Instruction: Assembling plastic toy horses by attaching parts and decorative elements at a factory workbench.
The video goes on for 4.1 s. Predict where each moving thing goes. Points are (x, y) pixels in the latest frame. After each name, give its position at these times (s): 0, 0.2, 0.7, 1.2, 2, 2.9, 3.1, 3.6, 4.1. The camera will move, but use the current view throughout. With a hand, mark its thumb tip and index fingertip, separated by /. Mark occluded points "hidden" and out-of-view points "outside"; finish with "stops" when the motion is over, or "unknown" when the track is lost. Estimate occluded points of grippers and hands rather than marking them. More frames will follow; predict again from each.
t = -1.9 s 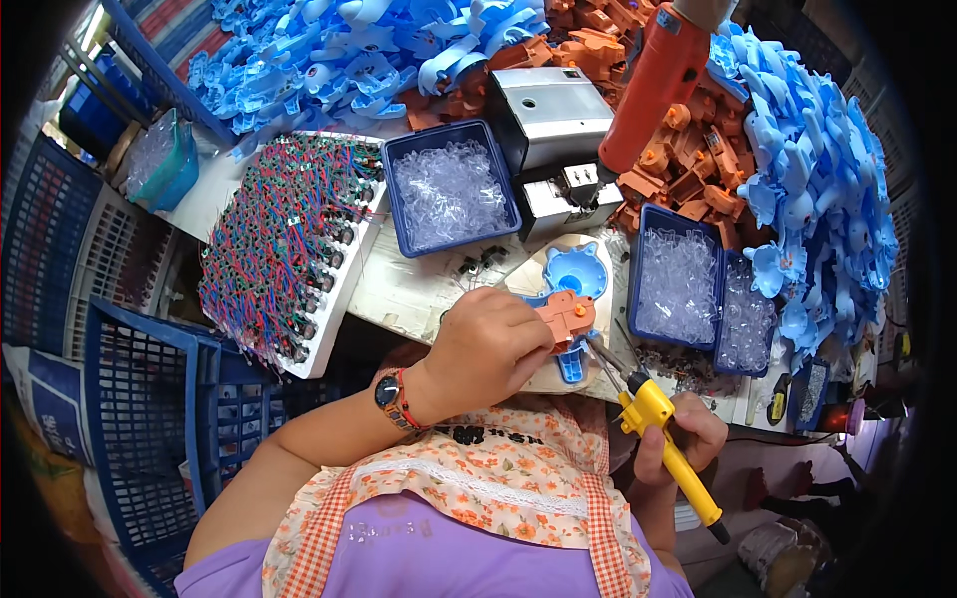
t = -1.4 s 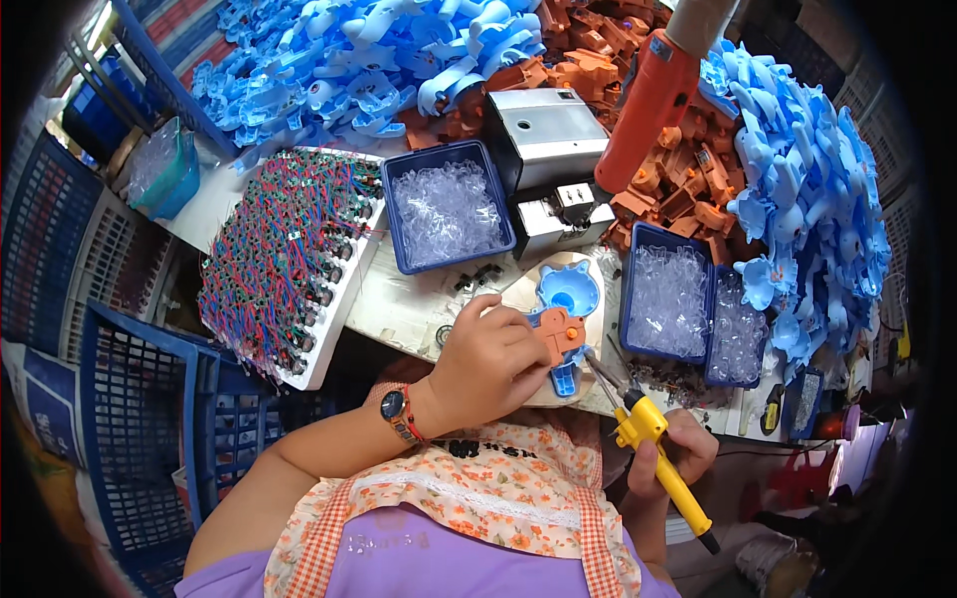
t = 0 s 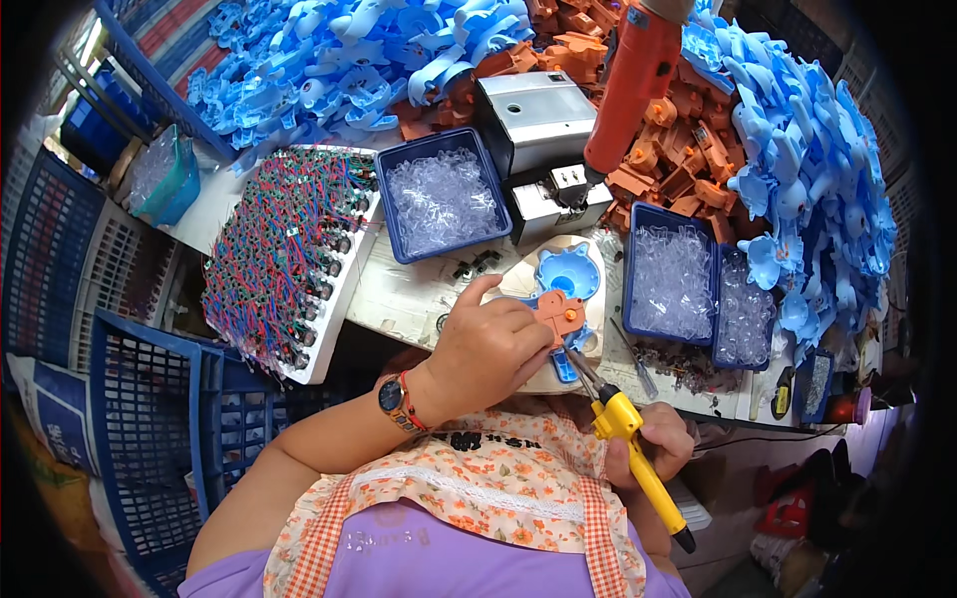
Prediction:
yellow soldering iron: (628, 435) (622, 434) (622, 437) (630, 435) (633, 434) (804, 471) (814, 472) (814, 443) (810, 442)
orange plastic gearbox: (558, 315) (558, 317) (559, 315) (559, 315) (560, 315) (555, 315) (546, 317) (535, 324) (546, 329)
right hand: (601, 441)/(648, 431) (597, 443)/(641, 437) (592, 448)/(643, 442) (606, 447)/(654, 437) (613, 443)/(660, 428) (822, 471)/(817, 467) (830, 468)/(827, 472) (828, 431)/(823, 442) (797, 438)/(792, 434)

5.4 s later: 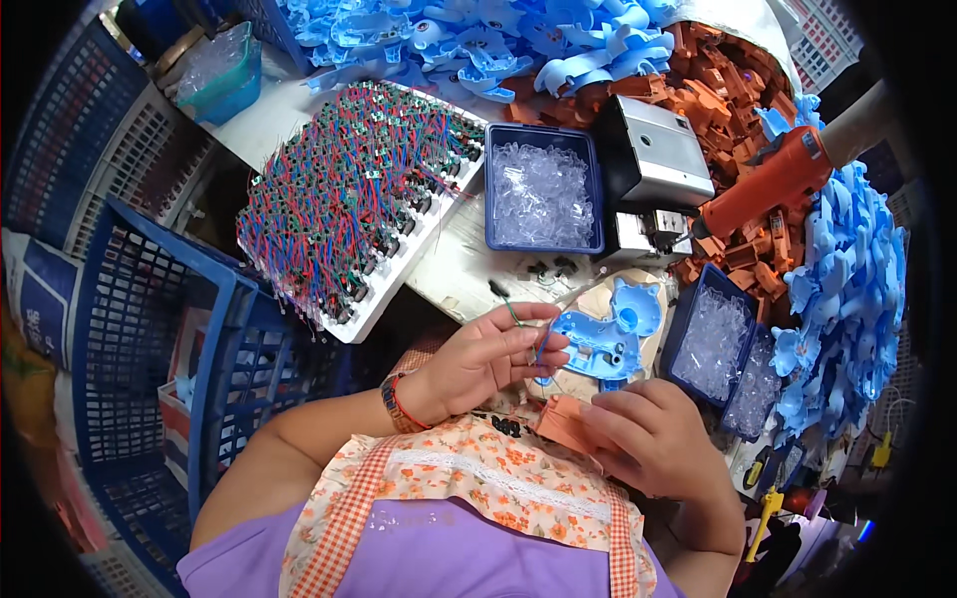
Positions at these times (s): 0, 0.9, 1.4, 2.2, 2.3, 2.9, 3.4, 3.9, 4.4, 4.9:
orange plastic gearbox: (576, 426) (578, 401) (578, 401) (578, 401) (578, 401) (578, 401) (578, 401) (576, 401) (595, 369) (592, 351)
small round speaker with wired circuit: (499, 290) (536, 276) (560, 291) (563, 300) (554, 301) (549, 305) (544, 296) (548, 284) (549, 264) (544, 264)
left hand: (530, 330)/(556, 312) (566, 331)/(568, 325) (585, 344)/(598, 340) (578, 337)/(587, 322) (574, 341)/(583, 324) (572, 342)/(581, 338) (567, 341)/(573, 338) (573, 339)/(583, 323) (577, 307)/(588, 291) (569, 311)/(586, 285)
right hand: (600, 456)/(588, 417) (610, 362)/(604, 344) (611, 348)/(608, 342) (602, 347)/(595, 336) (599, 349)/(589, 335) (599, 345)/(598, 340) (596, 343)/(596, 341) (604, 394)/(612, 373) (599, 406)/(591, 377) (598, 385)/(588, 355)

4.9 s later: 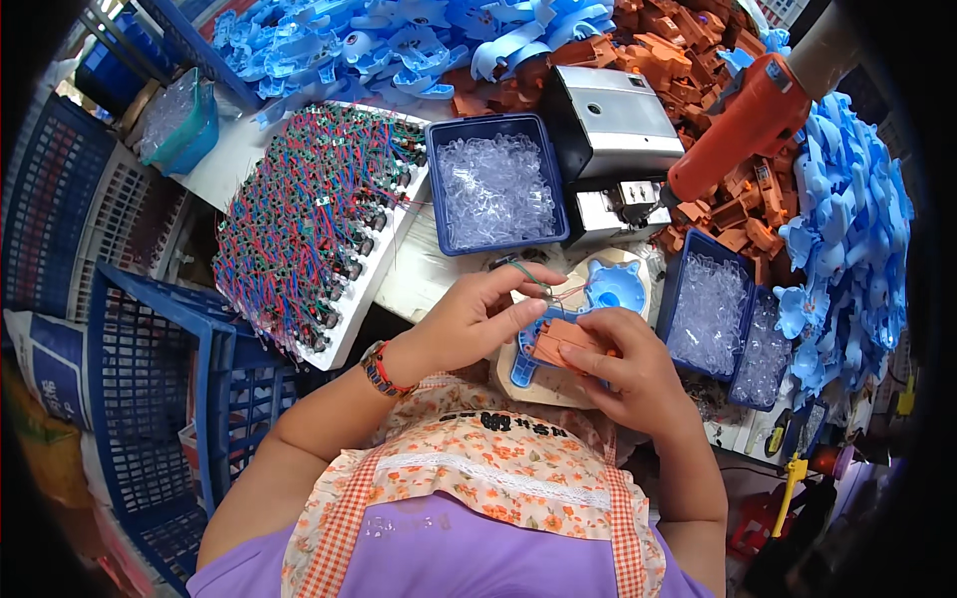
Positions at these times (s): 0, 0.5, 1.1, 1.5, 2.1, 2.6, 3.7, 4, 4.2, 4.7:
orange plastic gearbox: (570, 345) (571, 347) (576, 342) (575, 344) (568, 344) (592, 341) stops
small round speaker with wired circuit: (504, 262) (518, 293) (528, 287) (538, 288) (539, 276) (583, 313) (621, 313) (626, 300) (622, 297) (608, 304)
left hand: (536, 308)/(554, 276) (543, 372)/(577, 278) (546, 370)/(582, 272) (547, 370)/(590, 282) (558, 349)/(575, 288) (564, 346)/(571, 324) (556, 345)/(567, 333) (554, 355)/(571, 344) (555, 358)/(572, 345) (553, 368)/(571, 352)
right hand: (584, 378)/(565, 351) (587, 379)/(568, 354) (602, 381)/(615, 334) (606, 376)/(620, 339) (587, 347)/(583, 338) (579, 377)/(587, 365) (629, 316)/(628, 306) (625, 300)/(624, 280) (624, 304)/(623, 289) (628, 319)/(628, 308)

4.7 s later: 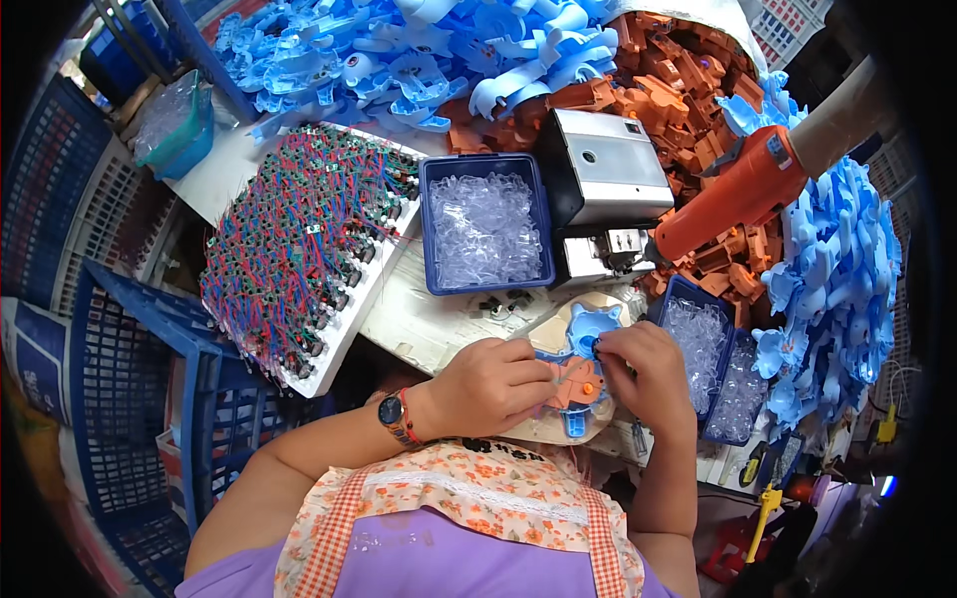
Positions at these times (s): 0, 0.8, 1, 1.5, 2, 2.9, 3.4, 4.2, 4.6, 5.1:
orange plastic gearbox: (573, 384) (573, 386) (573, 385) (573, 386) (574, 387) (567, 383) (539, 373) (528, 382) stops
left hand: (533, 405)/(551, 391) (537, 410)/(554, 395) (540, 411)/(555, 394) (541, 410)/(554, 394) (542, 413)/(564, 393) (522, 397)/(552, 374) (503, 368)/(511, 351) (493, 356)/(497, 343) (496, 375)/(502, 362) (500, 381)/(499, 361)
right hand: (608, 360)/(609, 350) (599, 356)/(588, 337) (595, 361)/(581, 338) (599, 360)/(576, 333) (597, 361)/(577, 336) (615, 371)/(595, 335) (514, 376)/(522, 343) (526, 371)/(513, 353) (528, 384)/(517, 370) (518, 398)/(525, 375)

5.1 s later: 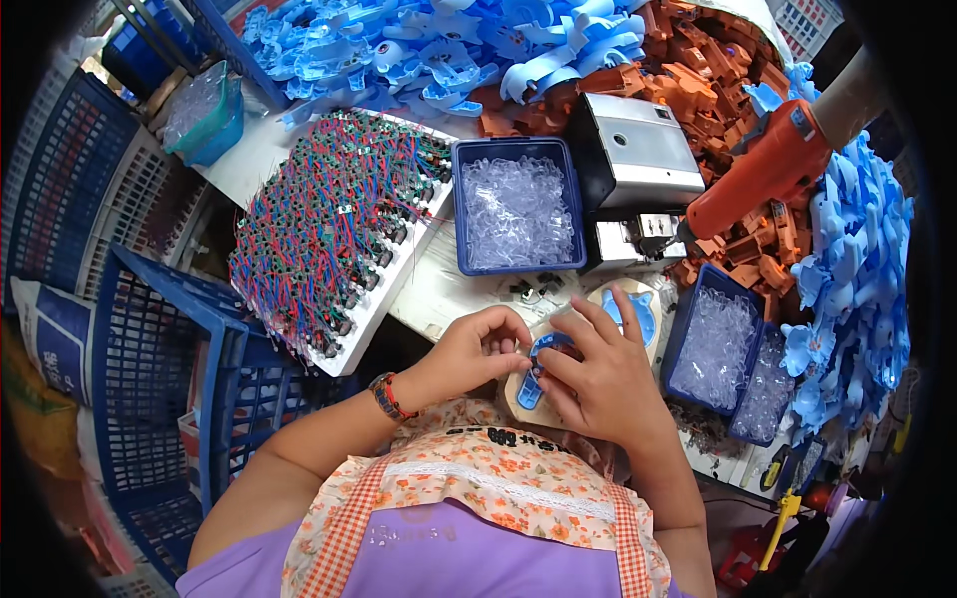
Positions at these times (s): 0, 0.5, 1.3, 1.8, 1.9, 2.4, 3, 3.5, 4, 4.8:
orange plastic gearbox: (558, 371) (557, 380) (565, 375) (573, 370) (577, 369) (588, 367) stops
left hand: (528, 367)/(527, 346) (537, 366)/(518, 347) (538, 359)/(513, 342) (536, 359)/(515, 340) (532, 358)/(515, 336) (559, 369)/(579, 348) (568, 365)/(591, 347) (570, 374)/(590, 351) (565, 389)/(581, 348) (563, 378)/(580, 352)
right hand: (546, 384)/(553, 361) (534, 397)/(548, 366) (538, 396)/(549, 352) (570, 378)/(576, 358) (603, 376)/(608, 361) (595, 409)/(588, 391) (610, 403)/(620, 382) (601, 405)/(622, 367) (605, 392)/(627, 361) (581, 414)/(595, 390)

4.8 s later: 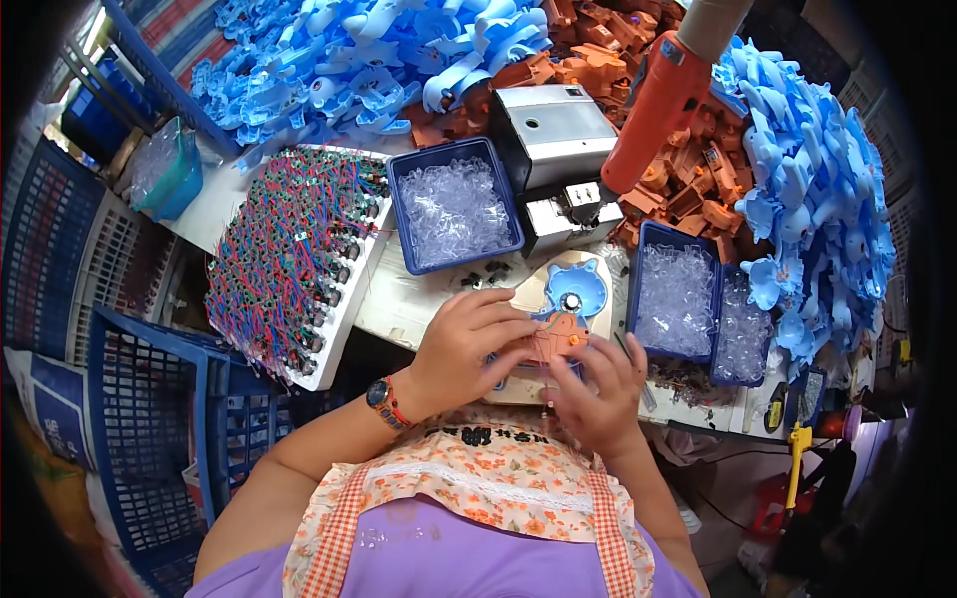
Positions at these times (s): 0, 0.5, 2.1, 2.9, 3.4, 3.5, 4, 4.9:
orange plastic gearbox: (555, 339) (546, 351) (534, 344) (535, 340) (547, 340) (551, 341) (561, 340) (564, 338)
left hand: (526, 355)/(535, 327) (528, 345)/(538, 326) (525, 310)/(524, 305) (519, 310)/(522, 299) (523, 343)/(533, 339) (525, 346)/(536, 342) (534, 363)/(539, 353) (544, 373)/(563, 353)
right hand: (554, 389)/(560, 361) (554, 352)/(547, 337) (546, 354)/(554, 329) (538, 358)/(544, 327) (558, 375)/(567, 343) (561, 378)/(572, 346) (597, 372)/(593, 356) (596, 392)/(592, 384)

